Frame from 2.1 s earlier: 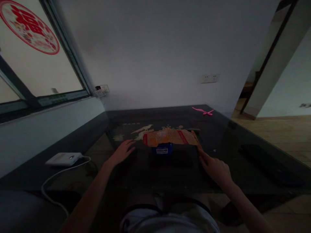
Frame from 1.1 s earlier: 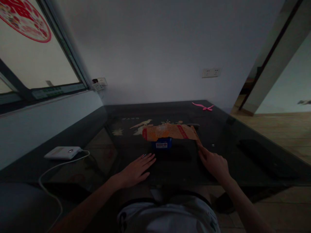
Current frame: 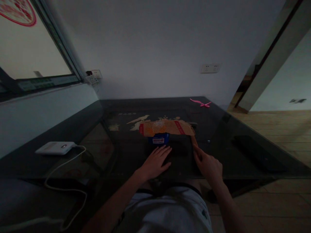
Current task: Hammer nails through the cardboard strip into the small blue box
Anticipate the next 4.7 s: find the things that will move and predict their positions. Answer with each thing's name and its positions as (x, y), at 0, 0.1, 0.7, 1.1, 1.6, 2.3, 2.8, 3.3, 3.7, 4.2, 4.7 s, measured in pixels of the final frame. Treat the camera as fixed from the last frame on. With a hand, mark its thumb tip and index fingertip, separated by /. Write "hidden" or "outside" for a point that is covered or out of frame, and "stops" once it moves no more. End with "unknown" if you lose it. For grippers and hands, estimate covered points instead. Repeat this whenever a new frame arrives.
hammer with wooden handle: (194, 141) (194, 141) (194, 141) (194, 141) (194, 141) (194, 141) (194, 141) (194, 141) (196, 140) (202, 140) (207, 125)
left hand: (171, 164)/(173, 149) (170, 162)/(172, 148) (154, 162)/(159, 158) (157, 167)/(161, 164) (155, 165)/(159, 161) (147, 164)/(149, 165) (146, 156)/(150, 155) (146, 119)/(146, 118) (146, 121)/(146, 120) stops
right hand: (195, 153)/(195, 146) (196, 153)/(195, 147) (189, 155)/(184, 150) (170, 168)/(164, 162) (171, 168)/(165, 162) (186, 167)/(180, 163) (187, 166)/(181, 162) (192, 144)/(194, 137) (199, 142)/(196, 131) (204, 143)/(201, 133) (206, 129)/(206, 123)

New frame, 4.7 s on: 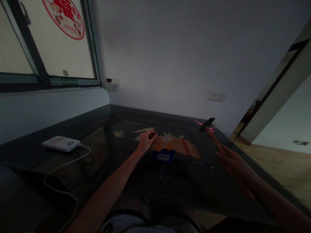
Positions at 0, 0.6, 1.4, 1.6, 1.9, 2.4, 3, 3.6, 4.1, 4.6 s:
hammer with wooden handle: (222, 152) (185, 144) (183, 148) (183, 150) (182, 148) (181, 150) (181, 153) (182, 151) (184, 151) (198, 167)
right hand: (215, 155)/(214, 148) (179, 148)/(175, 138) (177, 152)/(173, 140) (176, 154)/(172, 143) (175, 152)/(171, 141) (175, 154)/(172, 142) (174, 157)/(171, 146) (175, 156)/(172, 144) (177, 155)/(174, 144) (192, 169)/(189, 159)

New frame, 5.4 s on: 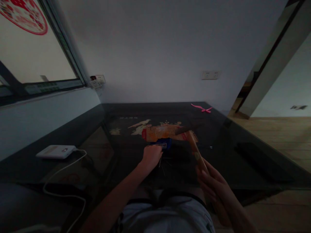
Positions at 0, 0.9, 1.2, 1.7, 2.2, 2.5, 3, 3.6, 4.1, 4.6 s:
hammer with wooden handle: (201, 164) (203, 169) (202, 166) (197, 163) (185, 139) (179, 131) (178, 136) (181, 133) (179, 135) (178, 138)
left hand: (161, 152)/(160, 153) (148, 157)/(151, 156) (150, 128)/(152, 127) (153, 125)/(153, 125) (154, 127)/(154, 126) stops
right hand: (201, 171)/(196, 157) (202, 178)/(198, 163) (201, 173)/(197, 158) (195, 168)/(191, 153) (180, 142)/(177, 130) (173, 136)/(168, 129) (172, 140)/(167, 131) (174, 138)/(169, 129) (174, 141)/(168, 130) (173, 143)/(167, 132)

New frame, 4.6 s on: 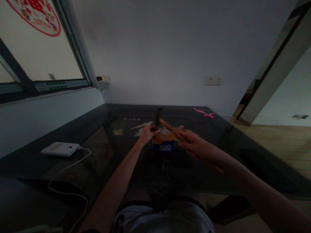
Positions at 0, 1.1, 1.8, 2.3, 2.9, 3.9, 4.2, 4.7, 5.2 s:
hammer with wooden handle: (184, 141) (187, 142) (186, 144) (191, 153) stops
right hand: (179, 146)/(173, 134) (181, 145)/(175, 135) (179, 147)/(174, 139) (184, 155)/(179, 145) (184, 155)/(181, 149) stops

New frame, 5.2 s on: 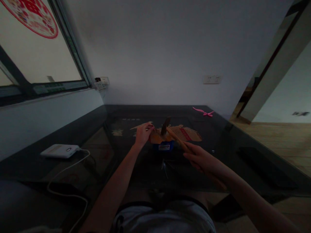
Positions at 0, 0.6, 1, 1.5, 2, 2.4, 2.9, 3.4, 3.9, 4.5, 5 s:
hammer with wooden handle: (189, 152) (189, 152) (186, 145) (176, 138) (176, 141) (176, 141) (180, 143) (189, 150) stops
right hand: (182, 155)/(179, 149) (183, 155)/(179, 149) (180, 150)/(175, 139) (172, 143)/(167, 136) (171, 145)/(166, 137) (172, 145)/(166, 137) (175, 146)/(170, 139) (182, 152)/(178, 144) stops

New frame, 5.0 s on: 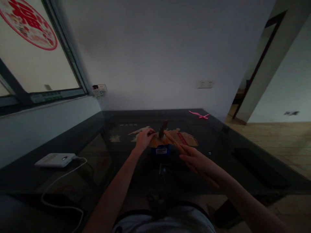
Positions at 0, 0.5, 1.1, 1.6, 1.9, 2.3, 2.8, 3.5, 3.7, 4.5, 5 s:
hammer with wooden handle: (185, 154) (185, 154) (185, 152) (176, 145) (178, 144) (179, 145) (180, 148) (183, 146) (184, 149) (185, 155) (185, 155)
right hand: (179, 157)/(176, 148) (180, 158)/(176, 148) (179, 156)/(175, 147) (171, 148)/(168, 142) (173, 149)/(168, 141) (175, 150)/(169, 142) (174, 151)/(169, 143) (177, 150)/(173, 141) (177, 151)/(173, 143) (180, 158)/(177, 147) (180, 158)/(177, 148)

